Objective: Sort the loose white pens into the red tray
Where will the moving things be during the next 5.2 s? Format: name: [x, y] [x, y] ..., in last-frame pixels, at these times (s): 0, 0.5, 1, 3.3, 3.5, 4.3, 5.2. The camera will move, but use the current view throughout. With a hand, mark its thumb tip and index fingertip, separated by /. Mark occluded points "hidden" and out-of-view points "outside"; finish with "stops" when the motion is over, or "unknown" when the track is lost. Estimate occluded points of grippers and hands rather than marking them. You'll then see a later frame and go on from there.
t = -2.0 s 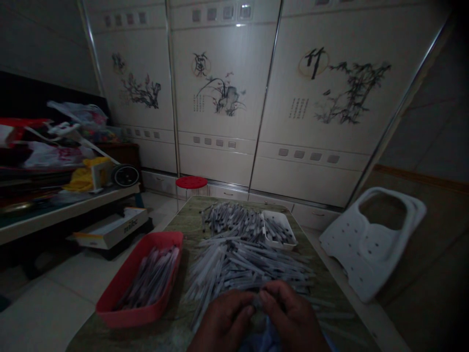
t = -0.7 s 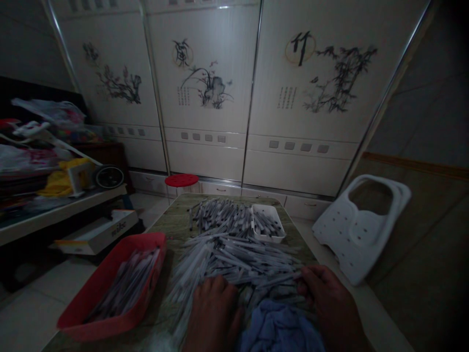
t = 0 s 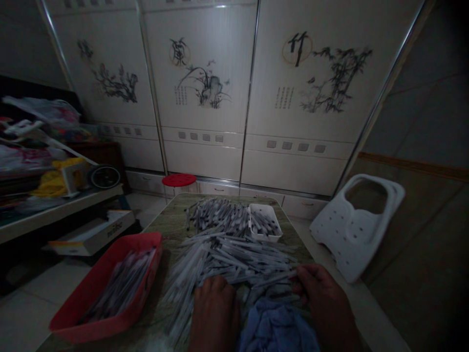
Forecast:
translucent white pen: [265, 281] [264, 279] [260, 281] [183, 280] [136, 251] hidden hidden
translucent white pen: hidden hidden hidden hidden hidden [222, 283] [233, 284]
left hand: [231, 300]/[234, 303] [236, 292]/[238, 294] [236, 291]/[235, 296] [184, 282]/[186, 289] [135, 271]/[136, 264] [189, 296]/[200, 288] [209, 303]/[214, 304]
right hand: [298, 266]/[296, 274] [296, 264]/[294, 274] [286, 266]/[286, 275] unknown

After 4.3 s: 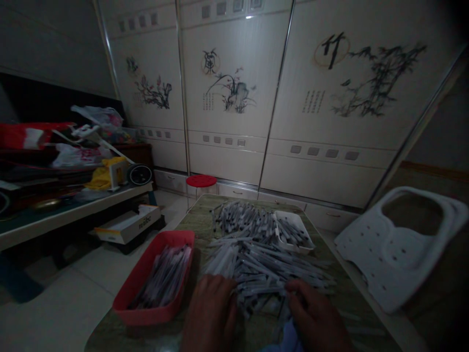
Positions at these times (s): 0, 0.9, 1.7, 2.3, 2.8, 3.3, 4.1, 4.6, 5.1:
translucent white pen: [260, 289] [270, 292] [275, 288] [280, 286] [290, 286] [290, 288] [290, 292] [295, 290] [286, 299]
left hand: [230, 297]/[239, 291] [246, 307]/[250, 310] [265, 307]/[269, 307] [253, 294]/[262, 285] [263, 292]/[267, 293] [263, 295]/[266, 296] [264, 296]/[266, 298] [270, 299]/[272, 304] [276, 314]/[280, 305]
right hand: [291, 293]/[285, 291] [295, 298]/[289, 300] [274, 309]/[262, 304] [342, 275]/[332, 272] [365, 279]/[360, 273] [367, 280]/[361, 272] [357, 278]/[360, 271] [337, 277]/[325, 274] [303, 286]/[299, 277]

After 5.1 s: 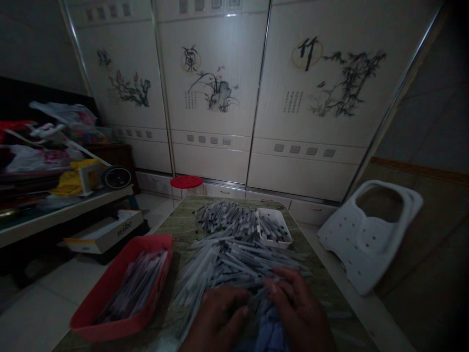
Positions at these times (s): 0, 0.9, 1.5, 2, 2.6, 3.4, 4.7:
translucent white pen: [256, 296] [207, 271] [206, 271] [218, 280] [236, 286] [257, 302] [259, 309]
left hand: [247, 312]/[252, 303] [208, 281]/[209, 272] [207, 281]/[208, 272] [218, 288]/[222, 282] [232, 298]/[236, 292] [247, 323]/[255, 318] [249, 330]/[256, 325]
right hand: [271, 282]/[270, 273] [243, 312]/[234, 311] [239, 315]/[232, 315] [240, 295]/[237, 289] [251, 293]/[247, 292] [272, 300]/[265, 297] [273, 312]/[269, 317]

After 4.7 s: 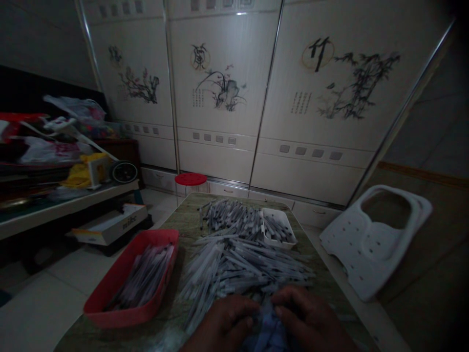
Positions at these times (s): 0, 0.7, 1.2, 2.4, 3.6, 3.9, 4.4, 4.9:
left hand: [255, 325]/[262, 321] [255, 321]/[262, 314] [254, 321]/[262, 316] [251, 322]/[261, 315] [252, 323]/[260, 319] [253, 323]/[261, 315] [253, 322]/[263, 315] [250, 319]/[265, 308]
right hand: [279, 309]/[275, 313] [277, 305]/[270, 302] [276, 303]/[274, 312] [273, 296]/[283, 320] [275, 302]/[281, 321] [272, 298]/[282, 321] [276, 297]/[276, 310] [272, 292]/[281, 319]

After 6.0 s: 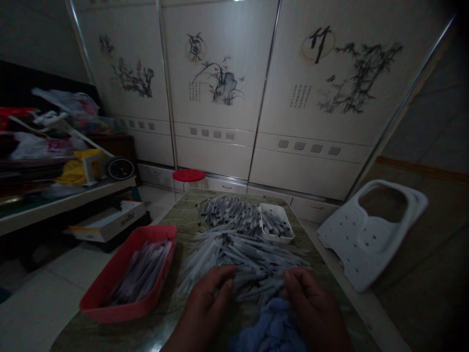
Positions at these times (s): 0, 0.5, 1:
translucent white pen: [258, 277] [269, 282] [277, 283]
left hand: [231, 283]/[238, 272] [232, 302]/[240, 301] [240, 296]/[242, 301]
right hand: [288, 274]/[284, 291] [314, 269]/[312, 285] [321, 271]/[316, 287]

